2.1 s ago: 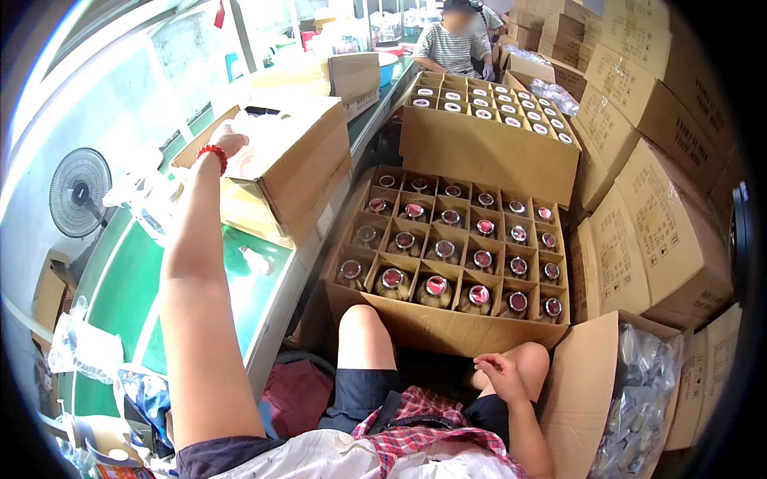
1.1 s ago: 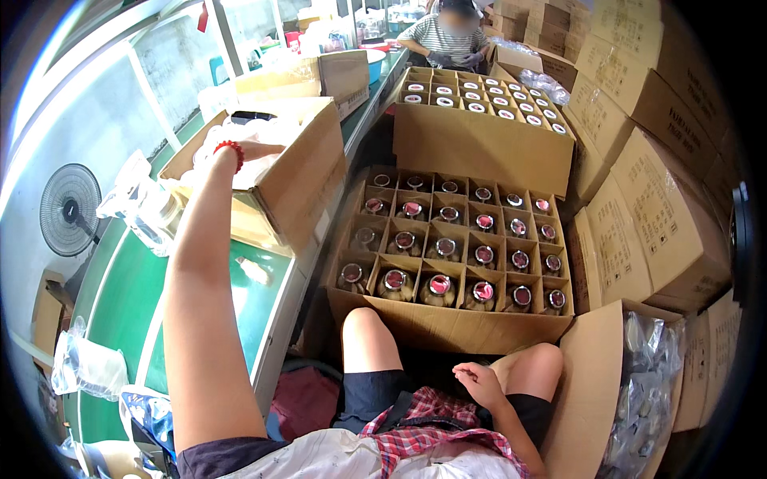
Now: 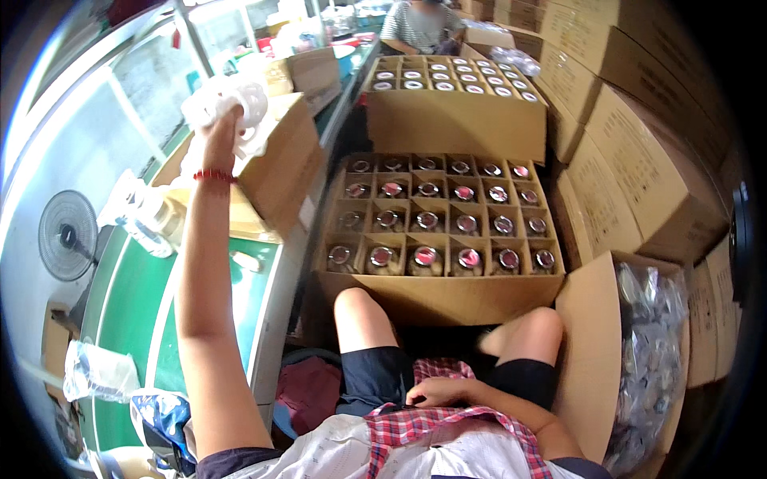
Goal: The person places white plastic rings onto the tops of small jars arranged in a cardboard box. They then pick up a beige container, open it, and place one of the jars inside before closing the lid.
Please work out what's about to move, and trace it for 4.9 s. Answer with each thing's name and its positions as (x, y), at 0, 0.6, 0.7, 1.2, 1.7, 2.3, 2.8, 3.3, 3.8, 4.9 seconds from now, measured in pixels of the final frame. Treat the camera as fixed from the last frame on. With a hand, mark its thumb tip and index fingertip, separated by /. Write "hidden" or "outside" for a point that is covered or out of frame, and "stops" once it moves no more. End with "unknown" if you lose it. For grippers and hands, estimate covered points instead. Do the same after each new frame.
bunch of white plastic rings: (228, 108) (471, 254) (477, 249) (469, 242) (483, 228) (481, 242) (476, 231) stops
white plastic ring: hidden hidden hidden (550, 246) (541, 259) stops
white plastic ring: hidden hidden hidden hidden hidden hidden (537, 208) (536, 230) stops
left hand: (238, 104)/(231, 91) (471, 240)/(479, 237) (479, 239)/(489, 237) (467, 231)/(481, 233) (484, 214)/(496, 217) (483, 234)/(487, 227) (477, 222)/(488, 222) (477, 223)/(488, 223) (476, 220)/(486, 221) (473, 217)/(484, 215)
right hand: (413, 409)/(411, 408) (507, 248)/(499, 247) (507, 242)/(498, 243) (549, 258)/(551, 254) (545, 272)/(542, 262) (510, 239)/(511, 218) (541, 216)/(543, 210) (540, 238)/(538, 234) (536, 232)/(536, 228) (542, 229)/(540, 222)

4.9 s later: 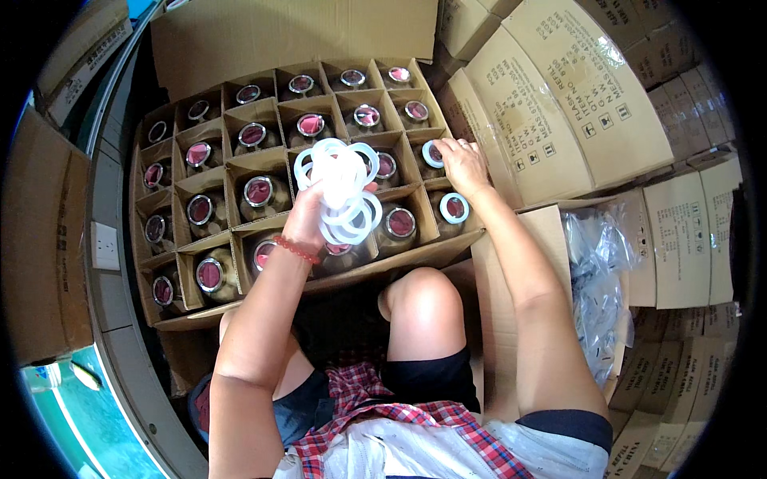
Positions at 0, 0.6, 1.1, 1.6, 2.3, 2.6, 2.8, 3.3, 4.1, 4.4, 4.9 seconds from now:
bunch of white plastic rings: (338, 188) (340, 187) (316, 178) (306, 177) (302, 168) (297, 168) (301, 170) stops
white plastic ring: hidden (364, 161) (412, 109) stops
white plastic ring: hidden hidden hidden hidden (409, 62) (400, 78) (399, 76) (403, 79) (403, 78) stops
left hand: (336, 174)/(354, 160) (339, 170)/(356, 162) (311, 161)/(327, 145) (280, 158)/(320, 139) (284, 151)/(309, 131) (277, 151)/(306, 131) (283, 153)/(311, 133) (289, 153)/(312, 132) (296, 149)/(312, 130) (304, 148)/(316, 129) (304, 147)/(317, 127)
right hand: (444, 154)/(438, 143) (381, 158)/(370, 163) (418, 120)/(418, 115) (358, 128)/(347, 124) (405, 67)/(407, 63) (402, 86)/(402, 79) (404, 86)/(399, 79) (413, 86)/(401, 78) (417, 85)/(403, 78) (413, 79)/(400, 75) (375, 83)/(365, 69)

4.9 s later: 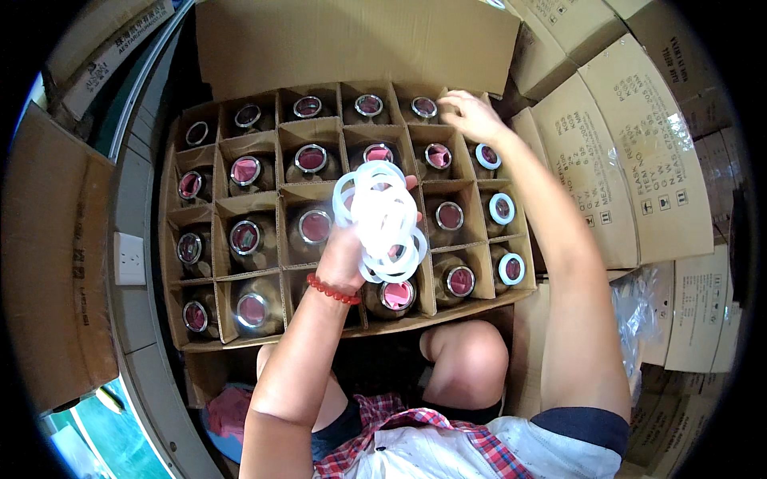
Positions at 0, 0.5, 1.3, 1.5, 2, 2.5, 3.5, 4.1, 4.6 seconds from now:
bunch of white plastic rings: (380, 220) (376, 217) (371, 214) (373, 214) (369, 210) (378, 222) (359, 215) (364, 217) (383, 244)
white plastic ring: hidden (388, 155) (423, 107) stops
white plastic ring: hidden hidden hidden hidden hidden (410, 145) (438, 154) stops
left hand: (383, 201)/(394, 172) (376, 197)/(388, 184) (367, 195)/(379, 182) (369, 195)/(382, 183) (371, 194)/(374, 181) (386, 200)/(376, 177) (353, 191)/(367, 185) (356, 193)/(376, 185) (386, 229)/(399, 208)
right hand: (447, 115)/(438, 96) (399, 137)/(391, 142) (435, 111)/(438, 109) (431, 114)/(426, 106) (421, 105)/(416, 90) (436, 131)/(423, 128) (454, 169)/(449, 158) (438, 162)/(430, 144) (423, 193)/(410, 190)

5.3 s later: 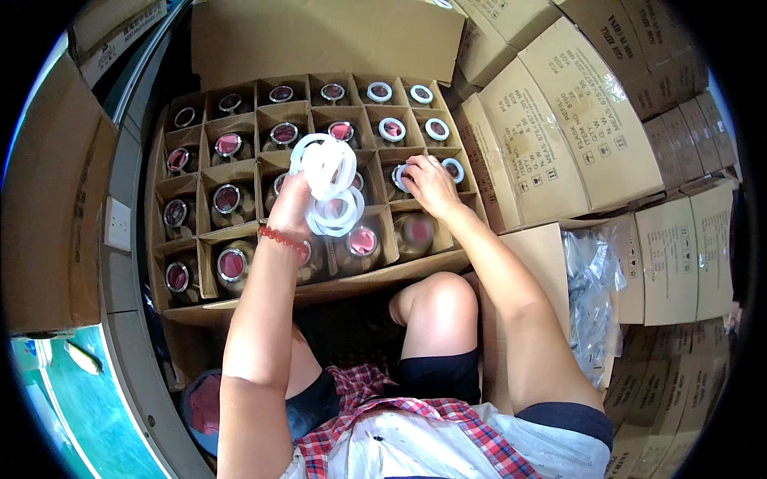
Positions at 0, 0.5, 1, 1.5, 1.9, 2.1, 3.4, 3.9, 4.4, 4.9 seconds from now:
bunch of white plastic rings: (327, 182) (323, 208) (334, 299) (338, 316) (345, 317) (337, 310) (320, 299) (312, 298) (307, 296) (273, 270)
white plastic ring: hidden hidden hidden (394, 306) (366, 296) (386, 264) (417, 224) stops
white plastic ring: hidden hidden hidden hidden hidden hidden hidden (349, 268) (359, 240) (373, 233)
left hand: (329, 163)/(344, 148) (323, 190)/(331, 181) (330, 282)/(330, 267) (333, 297)/(345, 278) (355, 306)/(358, 289) (340, 299)/(343, 282) (311, 285)/(318, 266) (306, 276)/(313, 268) (296, 276)/(302, 268) (257, 242)/(275, 239)
right hand: (405, 180)/(408, 173) (401, 183)/(399, 174) (364, 292)/(354, 277) (419, 301)/(403, 284) (379, 292)/(371, 285) (405, 268)/(398, 261) (429, 229)/(424, 214) (373, 267)/(368, 258) (380, 250)/(374, 240) (387, 246)/(380, 234)

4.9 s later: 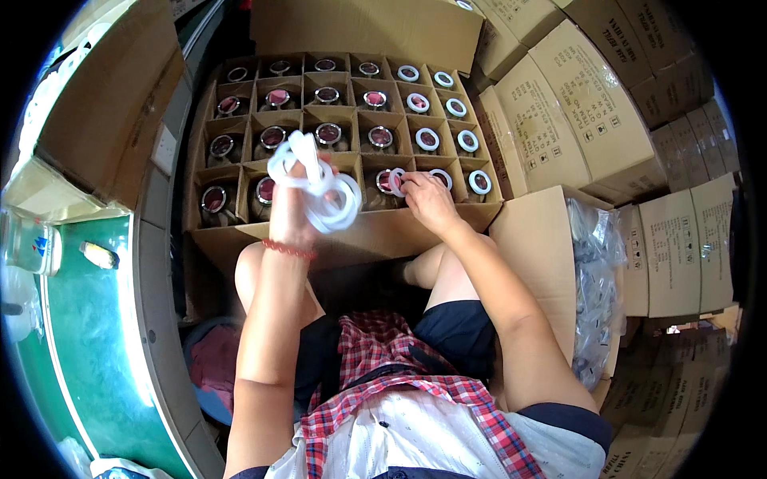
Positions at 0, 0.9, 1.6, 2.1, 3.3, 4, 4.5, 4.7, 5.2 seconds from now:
bunch of white plastic rings: (314, 182) (284, 167) (294, 170) (305, 172) (330, 174) (331, 178) (305, 169) (309, 166) (320, 129)
white plastic ring: hidden hidden hidden hidden hidden hidden (401, 108) (381, 137) (382, 139)
left hand: (306, 154)/(320, 156) (272, 148)/(286, 145) (285, 152)/(294, 148) (298, 152)/(307, 148) (339, 157)/(338, 148) (340, 159)/(342, 152) (304, 146)/(307, 141) (302, 144)/(307, 141) (312, 101)/(322, 101)
right hand: (409, 197)/(404, 185) (395, 192)/(393, 184) (405, 193)/(401, 188) (411, 191)/(404, 183) (348, 161)/(353, 149) (358, 158)/(354, 160) (408, 110)/(406, 109) (385, 144)/(387, 142) (402, 143)/(395, 134)

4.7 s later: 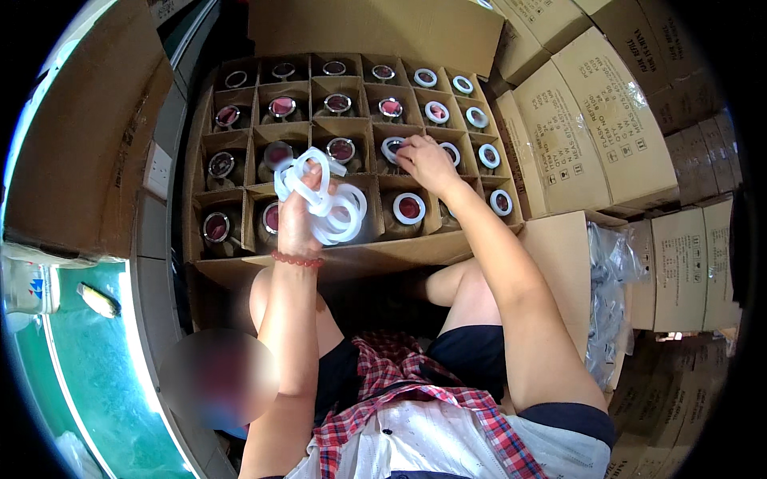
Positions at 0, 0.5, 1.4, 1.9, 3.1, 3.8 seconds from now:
bunch of white plastic rings: (320, 194) (332, 155) (321, 153) (329, 153) stops
left hand: (311, 169)/(316, 164) (322, 121)/(333, 121) (312, 133)/(322, 132) (327, 130)/(334, 127) (341, 132)/(336, 131) (341, 132)/(337, 130)
right hand: (401, 159)/(402, 155) (419, 158)/(411, 147) (396, 117)/(395, 115) (384, 107)/(382, 98) (399, 74)/(391, 68) (399, 78)/(394, 74)

